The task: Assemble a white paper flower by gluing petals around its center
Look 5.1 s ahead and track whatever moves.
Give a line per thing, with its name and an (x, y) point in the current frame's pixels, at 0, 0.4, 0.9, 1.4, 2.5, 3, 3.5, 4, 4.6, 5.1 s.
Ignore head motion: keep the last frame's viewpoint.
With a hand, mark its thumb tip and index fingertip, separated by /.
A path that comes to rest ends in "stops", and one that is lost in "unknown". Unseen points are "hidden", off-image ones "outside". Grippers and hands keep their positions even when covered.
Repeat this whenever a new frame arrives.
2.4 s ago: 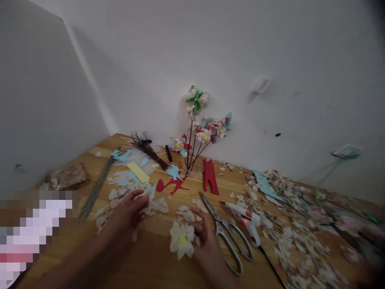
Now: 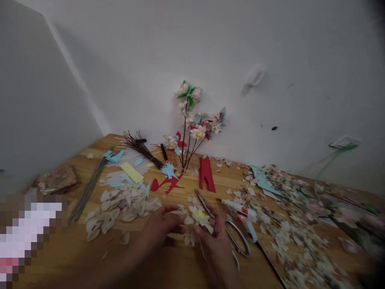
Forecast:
white paper flower with yellow center: (200, 217) (199, 220) (196, 224) (198, 226) (195, 230) (197, 230) (197, 230) (197, 228) (197, 226) (194, 225)
left hand: (187, 213)/(179, 208) (188, 213)/(179, 209) (187, 212)/(179, 210) (184, 216)/(181, 209) (183, 218)/(184, 211) (180, 223)/(182, 208) (174, 239)/(182, 208) (179, 246)/(178, 205) (180, 251)/(177, 205) (182, 250)/(174, 206)
right hand: (196, 226)/(207, 206) (192, 228)/(207, 207) (190, 230)/(208, 209) (194, 230)/(215, 213) (198, 233)/(214, 219) (201, 234)/(216, 221) (198, 233)/(215, 219) (200, 230)/(214, 218) (198, 228)/(215, 217) (197, 227)/(214, 217)

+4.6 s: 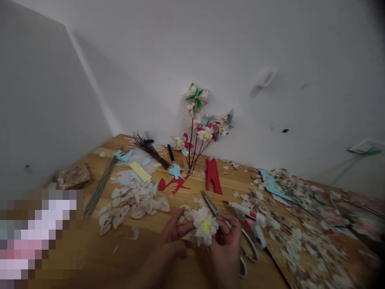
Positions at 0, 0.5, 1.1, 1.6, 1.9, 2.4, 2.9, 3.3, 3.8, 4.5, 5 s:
white paper flower with yellow center: (205, 226) (201, 224) (201, 226) (201, 225) (204, 226) (192, 233) (199, 223) (201, 225) (198, 233) (191, 242) (185, 242)
left hand: (187, 250)/(184, 205) (189, 249)/(181, 206) (188, 261)/(182, 208) (186, 241)/(180, 210) (172, 214)/(166, 199) (148, 185)/(141, 185) (147, 179)/(143, 181) (179, 229)/(178, 212) (189, 223)/(184, 212) (192, 225)/(188, 217) (185, 218)/(182, 219)
right hand: (205, 228)/(223, 218) (204, 228)/(221, 219) (205, 229)/(222, 221) (206, 231)/(224, 223) (208, 229)/(225, 219) (201, 236)/(206, 220) (202, 226)/(212, 212) (208, 230)/(217, 212) (203, 236)/(212, 217) (192, 243)/(201, 223) (190, 246)/(195, 225)

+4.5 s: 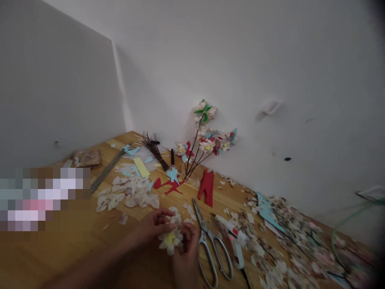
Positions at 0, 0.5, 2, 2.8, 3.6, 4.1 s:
white paper flower with yellow center: (171, 238) (165, 236) (142, 218) (150, 246) hidden hidden
left hand: (174, 222)/(174, 216) (170, 214)/(168, 216) (146, 208)/(144, 203) (153, 233)/(155, 230) (171, 222)/(165, 229) (175, 214)/(167, 224)
right hand: (172, 240)/(184, 224) (169, 243)/(178, 225) (205, 233)/(208, 220) (191, 224)/(194, 223) (168, 224)/(178, 220) (176, 222)/(182, 224)

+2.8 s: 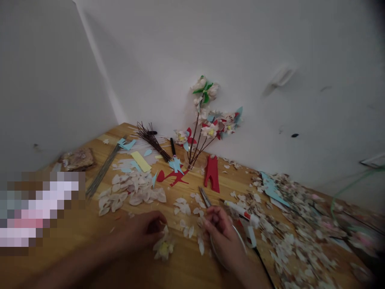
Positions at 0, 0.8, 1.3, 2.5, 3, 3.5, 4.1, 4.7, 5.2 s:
white paper flower with yellow center: (163, 246) hidden hidden hidden hidden hidden hidden hidden (148, 228)
left hand: (163, 230)/(165, 225) (181, 219)/(177, 227) (185, 210)/(177, 221) (186, 240)/(189, 250) (185, 228)/(186, 237) (195, 234)/(190, 238) (190, 231)/(182, 237) (190, 231)/(181, 239) outside
right hand: (204, 218)/(205, 215) (179, 221)/(188, 214) (188, 220)/(194, 218) (189, 242)/(194, 226) (195, 232)/(201, 225) (194, 231)/(199, 227) (188, 226)/(188, 236) (210, 206)/(210, 220) outside

